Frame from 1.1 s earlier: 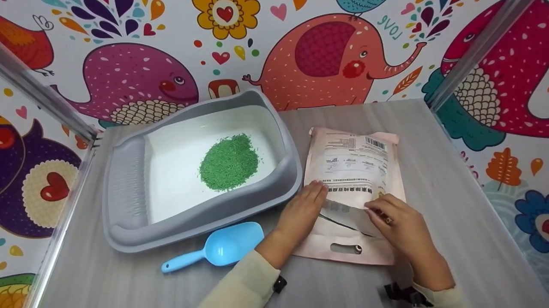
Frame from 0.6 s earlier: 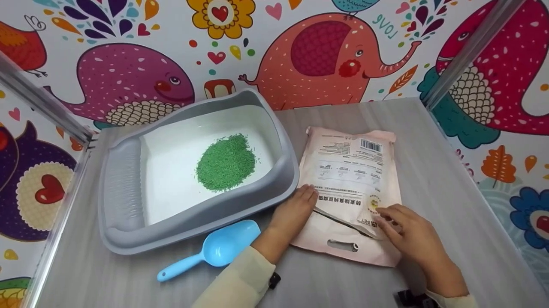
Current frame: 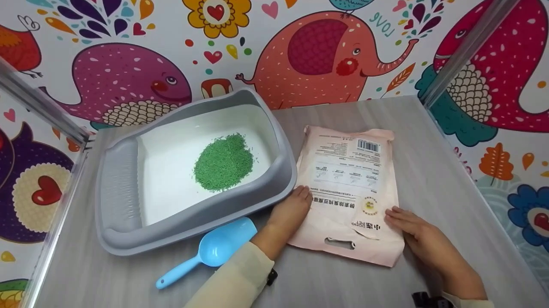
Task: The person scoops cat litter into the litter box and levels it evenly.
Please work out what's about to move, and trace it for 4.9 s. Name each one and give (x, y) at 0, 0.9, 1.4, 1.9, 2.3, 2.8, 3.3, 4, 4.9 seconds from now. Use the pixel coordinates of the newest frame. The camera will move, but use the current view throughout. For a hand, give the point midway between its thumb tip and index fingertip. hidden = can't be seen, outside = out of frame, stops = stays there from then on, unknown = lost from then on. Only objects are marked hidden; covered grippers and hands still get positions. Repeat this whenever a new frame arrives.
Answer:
pink cat litter bag: (347, 195) (351, 187) (351, 175) (352, 175) (352, 175) (351, 175) stops
left hand: (305, 203) (305, 206) (311, 202) (309, 194) (309, 197) (311, 193) (308, 184) (327, 199) (317, 197)
right hand: (392, 230) (399, 222) (407, 210) (404, 205) (401, 203) (374, 205) (376, 198) (374, 197) (377, 203)

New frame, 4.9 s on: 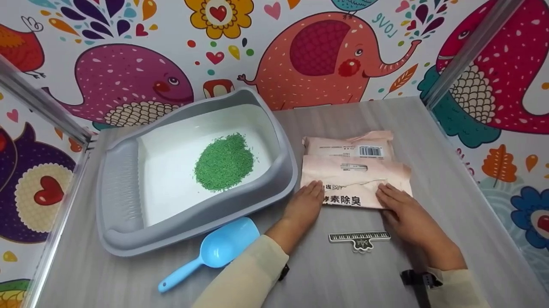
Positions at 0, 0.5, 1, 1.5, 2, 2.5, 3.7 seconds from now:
piano-key patterned metal clip: (360, 240) (360, 240) (358, 240) (358, 239) (358, 230) (358, 217) (349, 205)
right hand: (379, 205) (361, 236) (353, 250) (355, 246) (359, 233) (361, 223) (355, 211)

